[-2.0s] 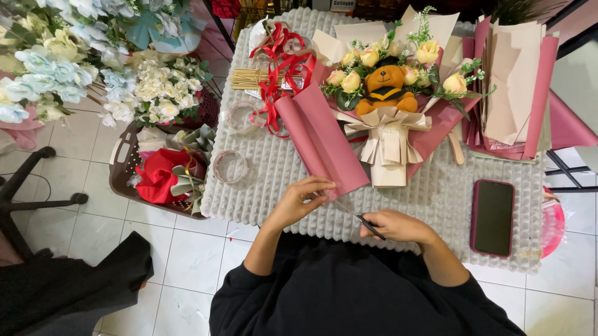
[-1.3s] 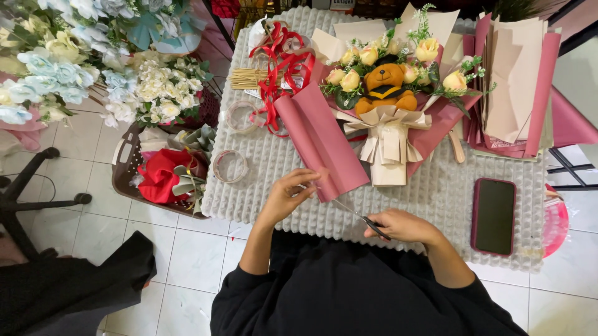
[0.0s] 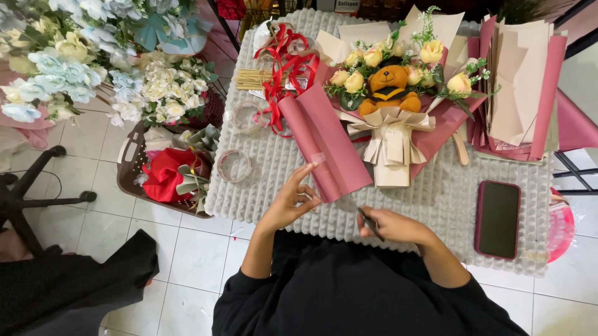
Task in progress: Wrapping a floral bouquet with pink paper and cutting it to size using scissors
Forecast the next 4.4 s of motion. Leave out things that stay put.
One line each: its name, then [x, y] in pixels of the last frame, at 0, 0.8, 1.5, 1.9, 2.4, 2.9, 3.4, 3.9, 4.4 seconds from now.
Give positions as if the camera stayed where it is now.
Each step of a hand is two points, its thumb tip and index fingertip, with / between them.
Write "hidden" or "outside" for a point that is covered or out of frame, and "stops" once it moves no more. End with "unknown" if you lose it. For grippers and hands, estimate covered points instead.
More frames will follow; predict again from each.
black-handled scissors: [367, 221] [299, 170] [270, 154] [253, 151] [247, 155] [309, 174] [355, 186] [396, 189] [445, 201]
left hand: [317, 204]/[312, 164] [257, 194]/[219, 176] [263, 192]/[237, 172] [262, 193]/[234, 175] [270, 195]/[243, 171] [296, 197]/[269, 167] [345, 201]/[335, 175] [354, 211]/[362, 208] [356, 209]/[368, 194]
right hand: [356, 238]/[360, 227] [282, 189]/[288, 176] [258, 168]/[263, 160] [251, 170]/[254, 160] [253, 167]/[258, 159] [296, 198]/[303, 180] [342, 195]/[350, 187] [369, 199]/[384, 191] [426, 213]/[430, 196]

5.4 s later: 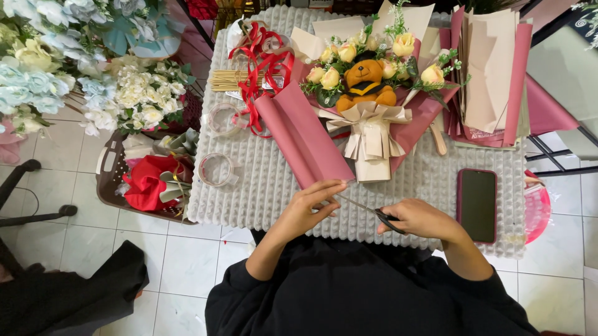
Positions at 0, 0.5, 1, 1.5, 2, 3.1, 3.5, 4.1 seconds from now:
black-handled scissors: [377, 214] [359, 167] [346, 181] [362, 178] [358, 181] [353, 193] [362, 169] [358, 217]
left hand: [338, 205]/[346, 186] [287, 214]/[269, 165] [208, 186]/[196, 178] [216, 179]/[196, 174] [213, 182]/[187, 184] [336, 211]/[330, 186] [334, 201]/[343, 192] [321, 202]/[329, 186]
right hand: [376, 236]/[397, 231] [343, 194]/[343, 175] [336, 201]/[332, 189] [352, 201]/[347, 189] [351, 203]/[345, 192] [334, 204]/[342, 194] [343, 184]/[349, 176] [358, 240]/[374, 232]

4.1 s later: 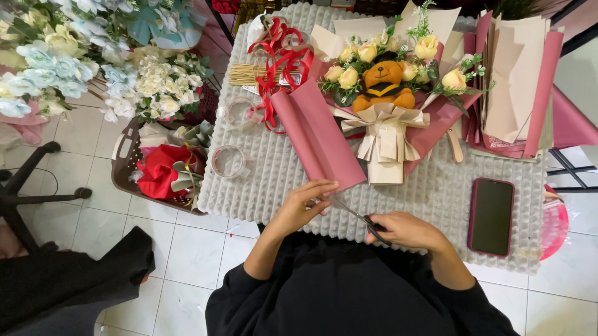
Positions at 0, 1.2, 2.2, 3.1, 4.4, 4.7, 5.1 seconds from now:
black-handled scissors: [364, 220] [358, 214] [359, 214] [346, 182] [389, 171] [405, 168] [376, 215]
left hand: [329, 203]/[338, 186] [208, 165]/[196, 151] [205, 169]/[184, 172] [326, 197]/[320, 170] [346, 197]/[354, 192] [340, 193]/[349, 180] [333, 201]/[342, 179]
right hand: [363, 243]/[380, 236] [356, 238]/[363, 229] [356, 235]/[363, 229] [329, 187]/[337, 178] [356, 183]/[369, 176] [388, 167]/[397, 162] [375, 237]/[391, 228]

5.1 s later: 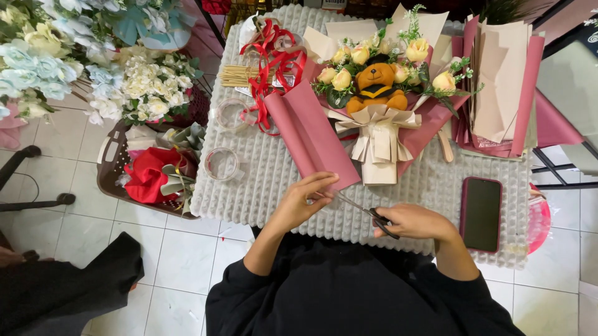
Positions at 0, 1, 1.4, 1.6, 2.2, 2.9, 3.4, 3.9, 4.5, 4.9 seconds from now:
black-handled scissors: [371, 214] [354, 216] [353, 216] [352, 216] [353, 215] [357, 215] [311, 201] [260, 170] [238, 168] [276, 165]
left hand: [329, 200]/[337, 178] [191, 170]/[181, 152] [200, 151]/[192, 131] [196, 150]/[185, 143] [201, 153]/[189, 150] [203, 154]/[175, 147] [203, 153]/[184, 146] [201, 151]/[196, 150] [210, 150]/[170, 140] [199, 169]/[184, 148]
right hand: [371, 235]/[386, 227] [356, 237]/[365, 230] [352, 237]/[359, 233] [351, 237]/[356, 233] [352, 235]/[358, 231] [356, 235]/[360, 232] [303, 226]/[305, 213] [249, 188]/[249, 177] [232, 187]/[237, 172] [262, 179]/[267, 169]

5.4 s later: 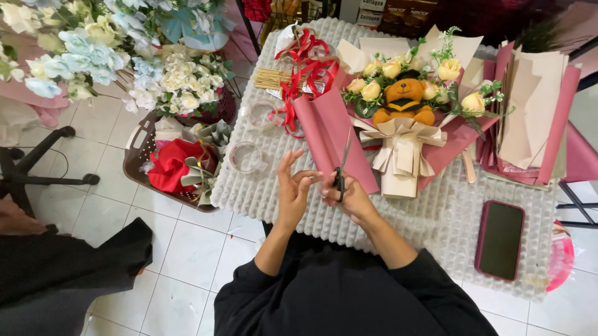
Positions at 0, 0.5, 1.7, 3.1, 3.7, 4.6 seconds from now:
black-handled scissors: [340, 173] [352, 185] [360, 227] [381, 215] [327, 217] [320, 216]
left hand: [307, 178]/[288, 152] [340, 206]/[330, 163] [344, 183]/[329, 160] [299, 180]/[292, 165] [293, 211]/[290, 197] [277, 194]/[279, 188]
right hand: [319, 191]/[325, 183] [343, 203]/[345, 193] [349, 235]/[356, 233] [384, 227]/[389, 216] [335, 225]/[337, 213] [316, 216]/[318, 207]

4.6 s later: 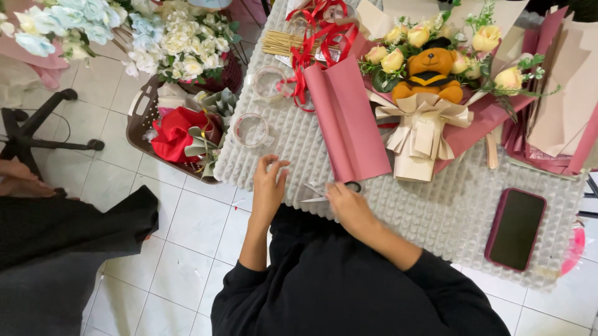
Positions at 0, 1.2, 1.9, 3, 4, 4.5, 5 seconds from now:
left hand: [286, 172]/[288, 165] [302, 162]/[305, 156] [329, 164]/[334, 159] [370, 198]/[374, 175] [373, 207]/[365, 167] [368, 200]/[350, 157] [355, 170]/[344, 142]
right hand: [325, 196]/[327, 187] [442, 226]/[442, 214] [544, 277]/[541, 275] [407, 211]/[415, 196] [364, 203]/[367, 199] [364, 207]/[368, 201] [390, 205]/[391, 203]

